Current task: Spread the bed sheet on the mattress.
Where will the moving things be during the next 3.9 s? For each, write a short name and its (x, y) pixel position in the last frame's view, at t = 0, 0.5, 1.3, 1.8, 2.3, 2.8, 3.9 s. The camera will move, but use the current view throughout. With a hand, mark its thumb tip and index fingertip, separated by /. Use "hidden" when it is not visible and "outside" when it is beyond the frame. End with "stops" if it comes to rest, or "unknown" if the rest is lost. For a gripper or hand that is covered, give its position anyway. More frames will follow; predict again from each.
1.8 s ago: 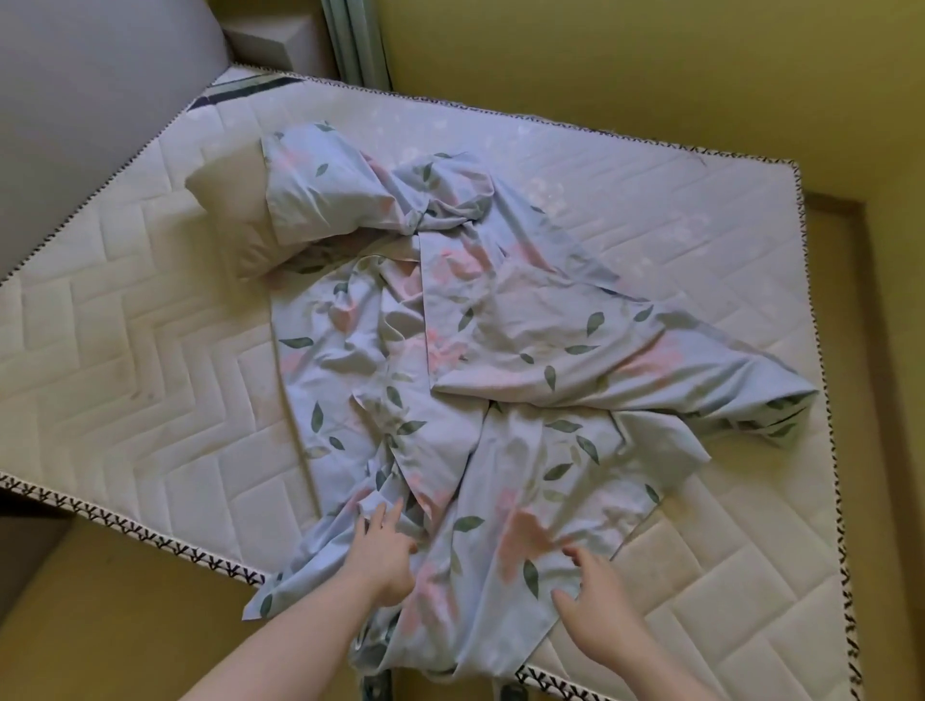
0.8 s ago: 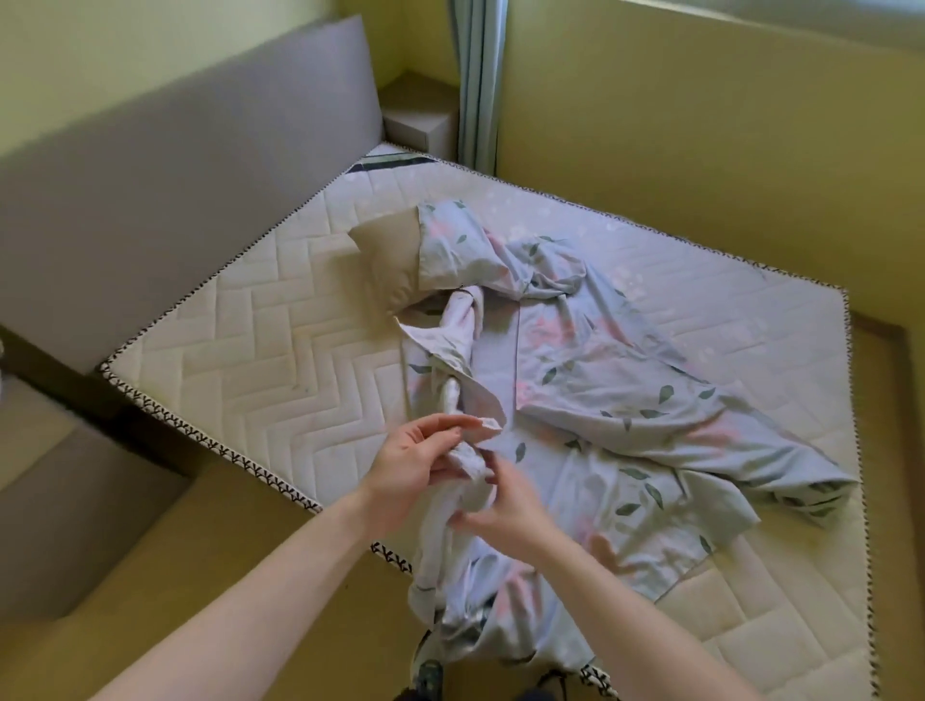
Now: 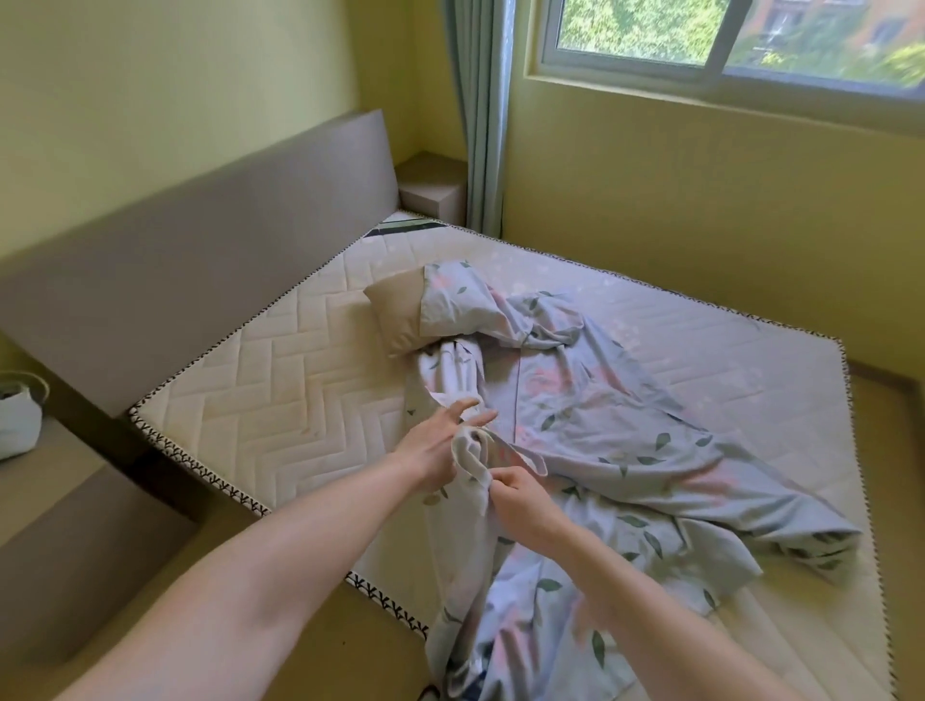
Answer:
light blue floral bed sheet: (578, 470) (544, 460) (313, 400) (322, 374) (284, 349) (246, 341) (211, 362)
left hand: (464, 456)/(491, 425) (383, 445)/(378, 435) outside (39, 375)/(43, 369) (13, 378)/(7, 373) (25, 363)/(9, 360) (95, 437)/(93, 436)
right hand: (487, 487)/(485, 509) (450, 483)/(453, 498) (216, 457)/(203, 470) (235, 353)/(246, 373) (223, 362)/(243, 392) (214, 356)/(232, 378) (169, 381)/(175, 388)

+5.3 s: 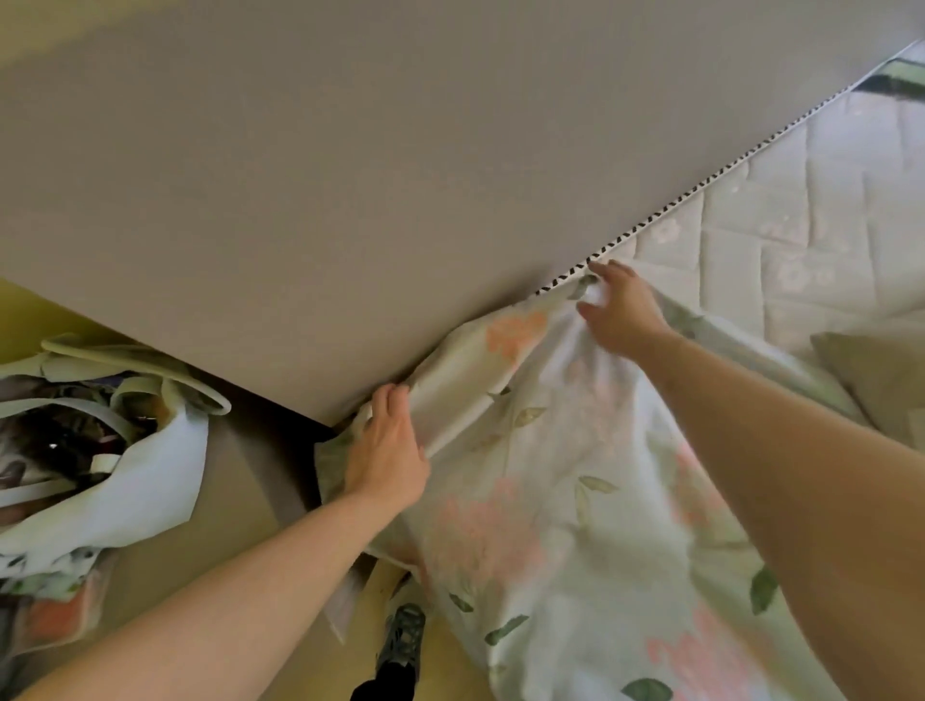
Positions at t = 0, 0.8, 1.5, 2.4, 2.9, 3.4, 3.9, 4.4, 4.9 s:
light blue floral bed sheet: (636, 535) (659, 521) (721, 603) outside outside outside outside (768, 700) (756, 683)
left hand: (418, 441)/(406, 388) (329, 450)/(318, 455) (474, 593)/(454, 614) outside outside outside (470, 658)/(455, 602) (431, 523)/(423, 489) (359, 460)/(345, 424)
right hand: (582, 303)/(591, 270) (543, 509)/(574, 461) outside outside outside outside outside outside/(573, 674) outside/(607, 669)

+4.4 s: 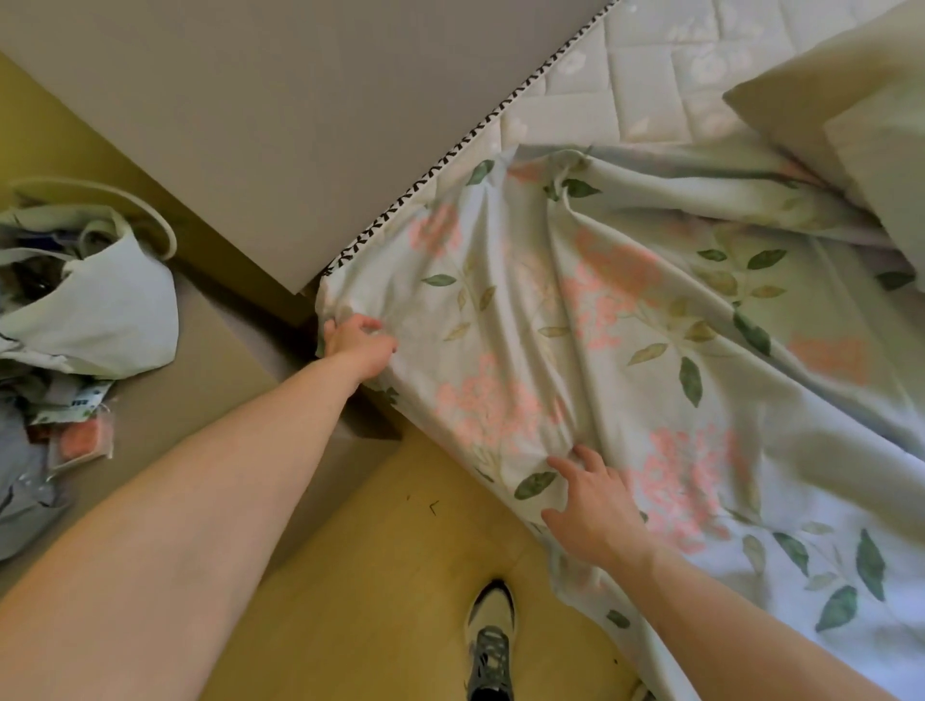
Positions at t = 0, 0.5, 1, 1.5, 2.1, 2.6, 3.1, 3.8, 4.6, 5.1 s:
light blue floral bed sheet: (723, 405) (706, 389) (781, 408) outside outside outside outside outside outside hidden
left hand: (391, 344)/(382, 324) (315, 301)/(301, 281) (513, 472)/(517, 390) (665, 681)/(677, 598) outside outside outside outside outside unknown
right hand: (541, 506)/(548, 449) (575, 489)/(579, 436) (646, 529)/(688, 465) outside/(792, 653) outside outside outside outside outside unknown

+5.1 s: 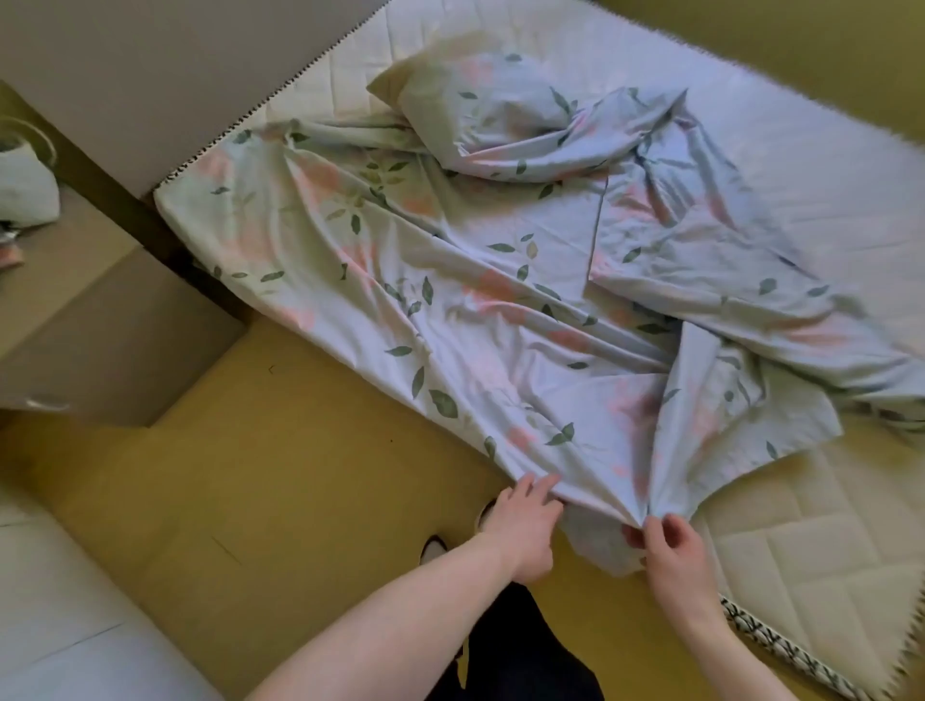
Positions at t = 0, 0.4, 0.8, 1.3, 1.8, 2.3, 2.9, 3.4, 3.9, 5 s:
light blue floral bed sheet: (528, 296) (551, 304) (606, 307) (672, 322) (673, 327) (688, 335) (716, 332) (728, 349) (713, 351) (829, 529)
left hand: (538, 542)/(549, 501) (533, 533)/(552, 495) (553, 518)/(570, 483) (647, 589)/(645, 531) (628, 567)/(652, 561) (673, 587)/(691, 531) (765, 543)/(755, 583) (706, 578)/(708, 572) (746, 584)/(764, 569) outside
right hand: (645, 521)/(639, 545) (652, 555)/(657, 564) (627, 498)/(588, 533) (672, 547)/(652, 547) (708, 464)/(696, 479) (774, 569)/(752, 577) (737, 528)/(746, 472) (840, 596)/(893, 562) (897, 589)/(913, 603) outside

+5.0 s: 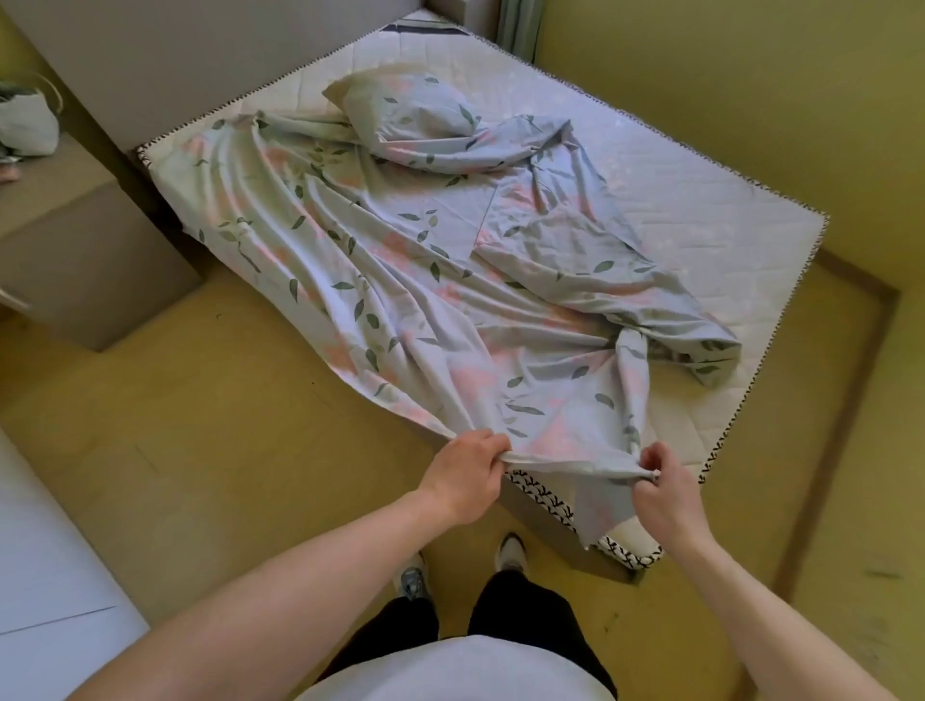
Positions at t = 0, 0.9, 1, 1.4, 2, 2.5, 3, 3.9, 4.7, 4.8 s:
light blue floral bed sheet: (455, 275) (523, 321) (533, 323) (555, 329) (584, 353) (581, 360) (571, 386) (512, 333) (489, 332) (489, 329)
left hand: (503, 455)/(503, 469) (611, 533)/(624, 549) (593, 551)/(603, 558) (736, 578)/(745, 586) (657, 625)/(655, 636) (618, 642)/(612, 644) (582, 648)/(575, 649) (490, 449)/(492, 443) (445, 480)/(436, 473) (465, 475)/(457, 464)
right hand: (646, 491)/(640, 480) (743, 560)/(748, 571) (769, 578)/(790, 589) (847, 648)/(847, 644) outside outside outside (579, 496)/(585, 473) (632, 536)/(641, 549) (633, 526)/(645, 534)

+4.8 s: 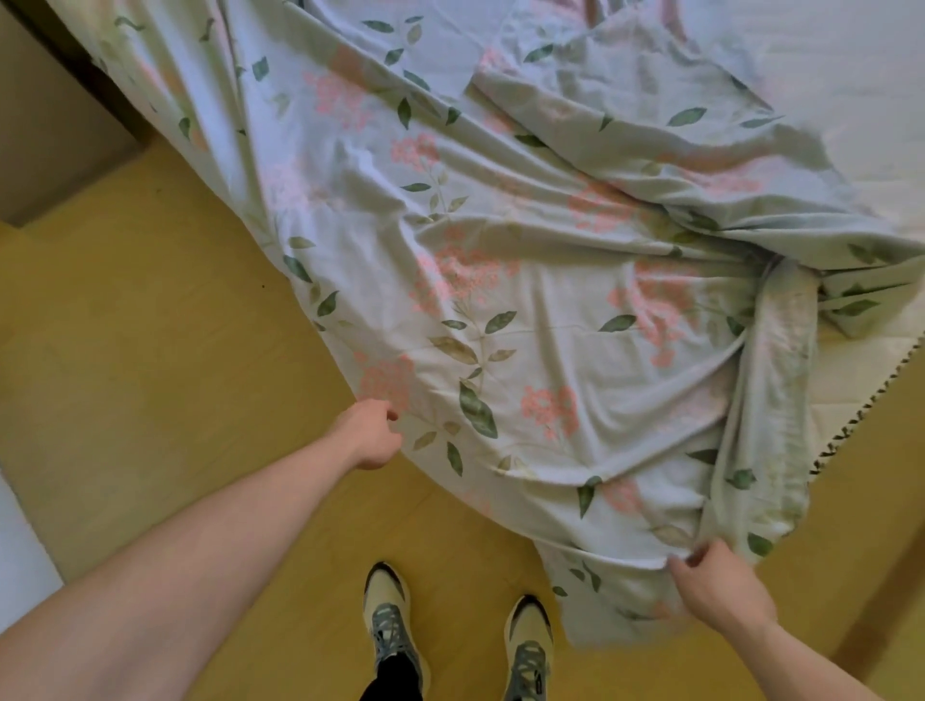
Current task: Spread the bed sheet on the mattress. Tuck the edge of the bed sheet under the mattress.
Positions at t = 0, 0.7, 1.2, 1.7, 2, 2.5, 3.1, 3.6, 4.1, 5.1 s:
light blue floral bed sheet: (477, 202) (516, 175) (516, 175) (557, 161) (587, 147) (706, 81) (766, 60) (826, 7) outside outside
left hand: (396, 433)/(392, 413) (735, 507)/(720, 475) (909, 457)/(876, 424) (875, 352)/(810, 329) outside/(890, 291) outside outside outside outside outside
right hand: (673, 551)/(693, 568) (882, 666)/(877, 645) outside outside outside outside outside outside outside outside

